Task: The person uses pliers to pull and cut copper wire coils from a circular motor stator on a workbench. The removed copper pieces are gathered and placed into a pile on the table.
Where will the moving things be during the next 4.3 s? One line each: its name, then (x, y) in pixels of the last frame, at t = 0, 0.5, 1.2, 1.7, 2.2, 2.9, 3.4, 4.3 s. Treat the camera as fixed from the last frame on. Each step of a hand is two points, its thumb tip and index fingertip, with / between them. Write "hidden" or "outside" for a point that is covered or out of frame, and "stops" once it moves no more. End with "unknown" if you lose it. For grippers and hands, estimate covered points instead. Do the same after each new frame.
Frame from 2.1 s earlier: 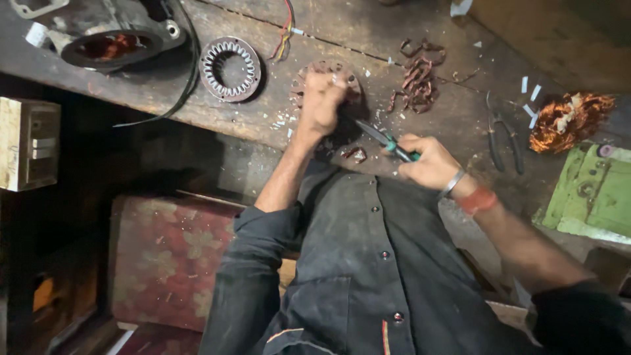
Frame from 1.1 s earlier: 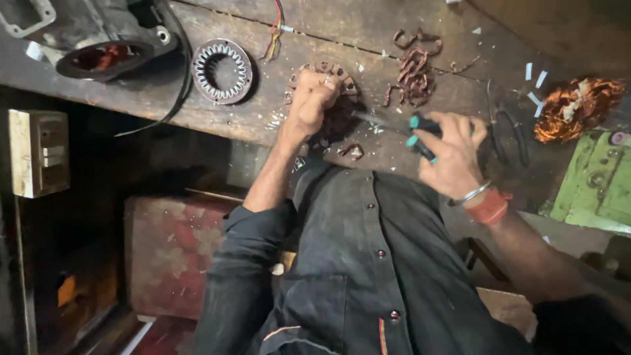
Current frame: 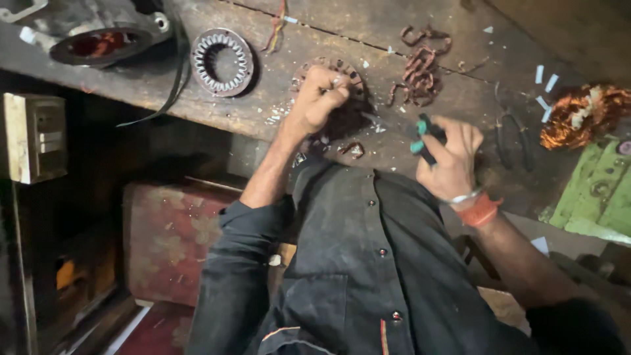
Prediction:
teal-handled long-nose pliers: (418, 135) (390, 119) (480, 147) (484, 148) (410, 143) (389, 117) (379, 126) (447, 97)
round slotted stator with shaft: (330, 89) (327, 89) (337, 91) (320, 69) (336, 78) (331, 78) (322, 72) (337, 83)
left hand: (341, 96)/(323, 100) (340, 92)/(322, 98) (377, 89)/(341, 75) (336, 99)/(288, 94) (332, 109)/(329, 95) (339, 106)/(327, 92) (353, 97)/(333, 82) (345, 110)/(344, 93)
right hand: (423, 156)/(418, 137) (406, 139)/(400, 125) (470, 167)/(480, 151) (470, 161)/(478, 150) (451, 185)/(406, 170) (429, 148)/(388, 145) (405, 164)/(382, 153) (467, 144)/(436, 120)

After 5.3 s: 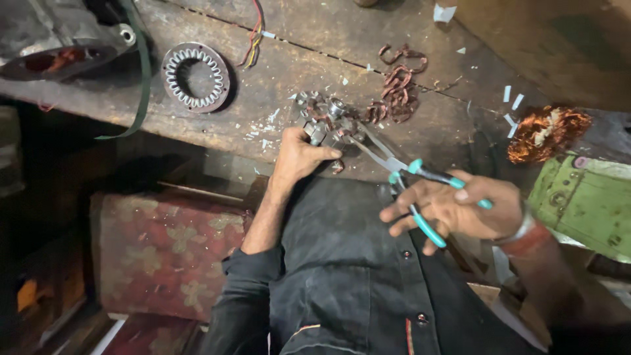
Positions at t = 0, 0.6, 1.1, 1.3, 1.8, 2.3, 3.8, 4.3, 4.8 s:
teal-handled long-nose pliers: (404, 172) (379, 180) (384, 180) (389, 171) (411, 172) (411, 184) (404, 183) (398, 173) (383, 185)
round slotted stator with shaft: (329, 118) (331, 115) (339, 118) (347, 127) (345, 129) (338, 131) (322, 129) (321, 126) (321, 121)
left hand: (339, 153)/(330, 140) (346, 147)/(335, 125) (355, 130)/(348, 122) (364, 136)/(346, 118) (356, 153)/(338, 155) (342, 155)/(335, 148) (336, 162)/(336, 144) (339, 165)/(335, 143) (348, 146)/(335, 132)
right hand: (459, 196)/(398, 196) (412, 222)/(379, 216) (400, 231)/(380, 219) (411, 225)/(386, 208) (455, 211)/(402, 191) (465, 222)/(403, 207) (461, 212)/(404, 208) (454, 195)/(403, 206) (424, 232)/(385, 226)

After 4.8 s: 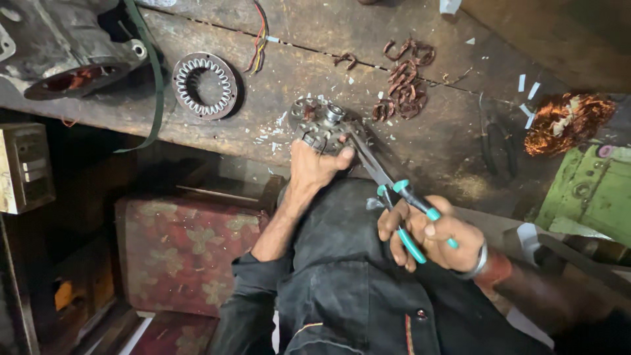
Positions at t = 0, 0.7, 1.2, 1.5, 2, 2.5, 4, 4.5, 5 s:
teal-handled long-nose pliers: (390, 187) (414, 178) (411, 189) (392, 182) (400, 191) (417, 167) (393, 193) (424, 176) (407, 193)
round slotted stator with shaft: (326, 126) (335, 134) (328, 139) (326, 139) (336, 129) (337, 137) (335, 131) (343, 136) (324, 145)
left hand: (354, 150)/(341, 136) (349, 164)/(346, 150) (340, 171)/(342, 149) (342, 177)/(340, 146) (353, 145)/(343, 139) (351, 171)/(346, 162) (347, 141)/(342, 146) (354, 165)/(347, 165) (335, 177)/(334, 155)
right hand: (435, 233)/(395, 228) (464, 217)/(403, 213) (468, 213)/(410, 215) (440, 210)/(394, 218) (415, 251)/(415, 237) (447, 224)/(393, 180) (409, 243)/(395, 231) (466, 232)/(402, 194) (473, 220)/(406, 217)

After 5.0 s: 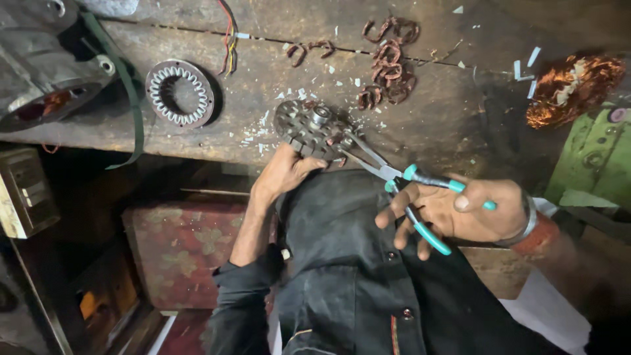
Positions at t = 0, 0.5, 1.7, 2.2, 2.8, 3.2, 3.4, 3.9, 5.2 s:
teal-handled long-nose pliers: (398, 178) (394, 172) (407, 179) (392, 169) (411, 145) (399, 172) (388, 173) (367, 178) (408, 149)
round slotted stator with shaft: (313, 128) (312, 128) (316, 125) (311, 126) (313, 118) (303, 131) (305, 131) (296, 126) (305, 121)
left hand: (327, 162)/(324, 139) (334, 160)/(331, 141) (328, 156)/(326, 131) (329, 158)/(324, 139) (332, 147)/(315, 152) (318, 162)/(319, 145) (321, 164)/(322, 147) (316, 149)/(310, 132) (307, 148)/(308, 146)
right hand: (469, 205)/(398, 204) (455, 195)/(395, 201) (468, 229)/(398, 219) (453, 199)/(398, 213) (445, 205)/(388, 177) (459, 210)/(392, 214) (451, 203)/(391, 221) (416, 219)/(395, 222) (449, 209)/(385, 165)

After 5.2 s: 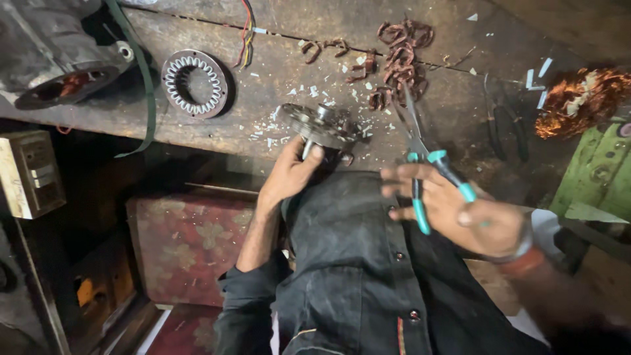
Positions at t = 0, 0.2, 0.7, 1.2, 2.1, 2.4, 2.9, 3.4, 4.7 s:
teal-handled long-nose pliers: (424, 158) (412, 175) (393, 180) (378, 201) (408, 189) (397, 190) (396, 191) (388, 185) (416, 160)
round slotted stator with shaft: (318, 125) (311, 131) (313, 138) (313, 142) (316, 137) (316, 135) (318, 137) (318, 128) (318, 136)
left hand: (319, 152)/(320, 150) (314, 155)/(317, 157) (325, 168)/(327, 149) (306, 166)/(318, 161) (328, 168)/(329, 148) (332, 170)/(331, 150) (331, 173)/(331, 151) (338, 172)/(332, 147) (335, 173)/(324, 170)
right hand: (465, 220)/(399, 173) (481, 222)/(396, 199) (451, 211)/(376, 204) (418, 258)/(411, 244) (474, 238)/(400, 200) (459, 224)/(383, 210) (457, 233)/(378, 212) (435, 231)/(386, 210) (434, 226)/(402, 193)

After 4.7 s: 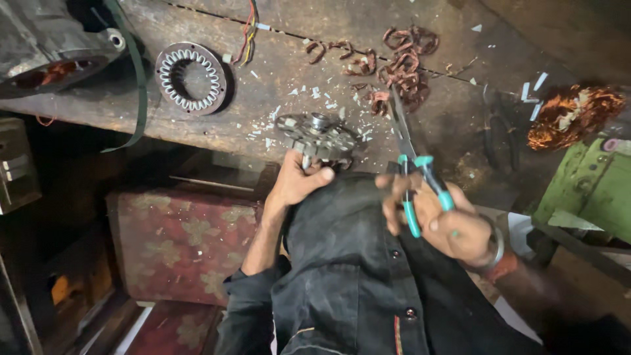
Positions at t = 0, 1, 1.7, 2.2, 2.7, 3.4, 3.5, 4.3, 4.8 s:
teal-handled long-nose pliers: (413, 162) (460, 126) stops
round slotted stator with shaft: (315, 134) (265, 92) stops
pile of cut copper coil pieces: (400, 71) (400, 71) (367, 100) (440, 100) (494, 141) (451, 155) (451, 158) (456, 175) (451, 181)
left hand: (334, 171)/(322, 168) (275, 155)/(255, 132) (338, 124)/(335, 112) (411, 99)/(399, 58) (427, 148)/(427, 75) (416, 136)/(422, 78) (418, 141)/(414, 78) (426, 126)/(428, 92) (425, 125)/(424, 96)
right hand: (434, 227)/(402, 194) (442, 141)/(461, 128) (371, 115)/(387, 74) (387, 127)/(425, 88) (495, 223)/(492, 217) (438, 305)/(439, 301) (438, 313)/(439, 308) (399, 294)/(401, 289) (401, 288)/(404, 282)

